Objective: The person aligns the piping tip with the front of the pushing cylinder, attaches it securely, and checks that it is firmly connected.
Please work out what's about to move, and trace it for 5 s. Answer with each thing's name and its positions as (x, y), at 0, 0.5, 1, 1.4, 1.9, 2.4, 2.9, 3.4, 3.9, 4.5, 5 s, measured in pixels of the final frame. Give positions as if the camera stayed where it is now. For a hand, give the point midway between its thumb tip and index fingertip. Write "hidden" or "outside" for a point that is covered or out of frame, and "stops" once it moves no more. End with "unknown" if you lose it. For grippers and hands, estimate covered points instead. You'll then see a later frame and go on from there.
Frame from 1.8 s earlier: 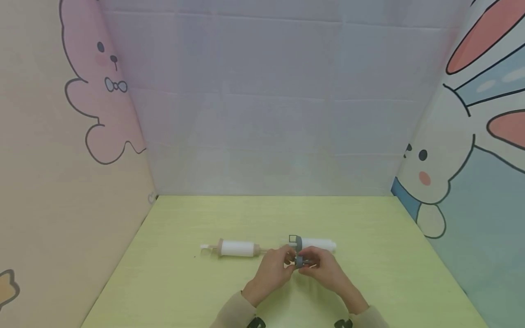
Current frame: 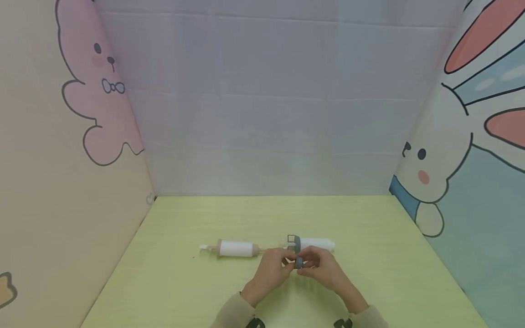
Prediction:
metal piping tip with gray collar: (304, 263) (304, 263) (307, 264) (313, 265) (319, 265) (321, 267) (319, 268) (320, 268) (321, 267) (322, 266) (321, 262)
white pushing cylinder with gray cap: (312, 244) (312, 244) (312, 244) (312, 244) (312, 244) (312, 244) (312, 244) (311, 245) (310, 243) (306, 242) (296, 241)
left hand: (297, 262) (298, 263) (300, 264) (300, 260) (300, 246) (303, 239) (307, 242) (308, 244) (307, 242) (302, 242) (293, 240)
right hand: (296, 264) (296, 264) (299, 265) (304, 265) (311, 265) (311, 266) (311, 267) (311, 268) (313, 267) (314, 264) (313, 261)

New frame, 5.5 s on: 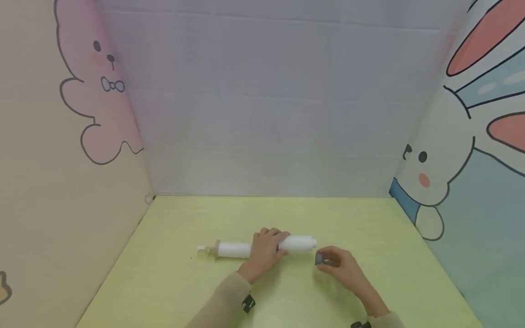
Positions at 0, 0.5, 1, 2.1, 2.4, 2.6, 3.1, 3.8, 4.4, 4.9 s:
white pushing cylinder with gray cap: (290, 243) (290, 244) (289, 248) (290, 254) stops
left hand: (288, 243) (287, 244) (286, 248) (288, 255) stops

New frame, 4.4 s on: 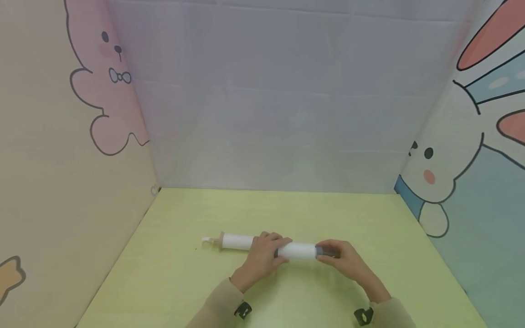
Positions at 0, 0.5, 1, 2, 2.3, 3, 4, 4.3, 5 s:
right hand: (316, 252) (318, 252) (319, 246) (320, 250) (321, 241) (316, 251) (315, 246) (314, 251) (317, 246)

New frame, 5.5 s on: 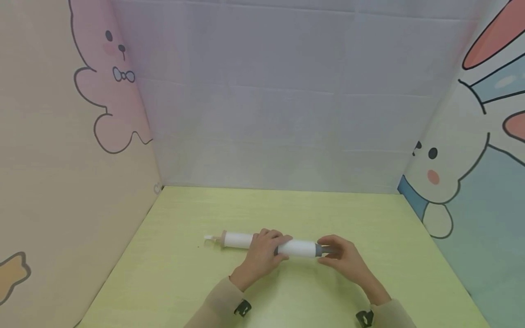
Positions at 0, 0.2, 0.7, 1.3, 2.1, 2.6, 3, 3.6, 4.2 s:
metal piping tip with gray collar: (324, 250) (324, 250) (325, 251) (330, 243) (341, 237) (342, 242) stops
white pushing cylinder with gray cap: (292, 247) (292, 247) (293, 248) (298, 242) (311, 236) (314, 240) stops
left hand: (289, 248) (290, 248) (290, 249) (295, 242) (306, 236) (310, 240) stops
right hand: (317, 251) (317, 252) (315, 252) (320, 244) (333, 235) (335, 240) stops

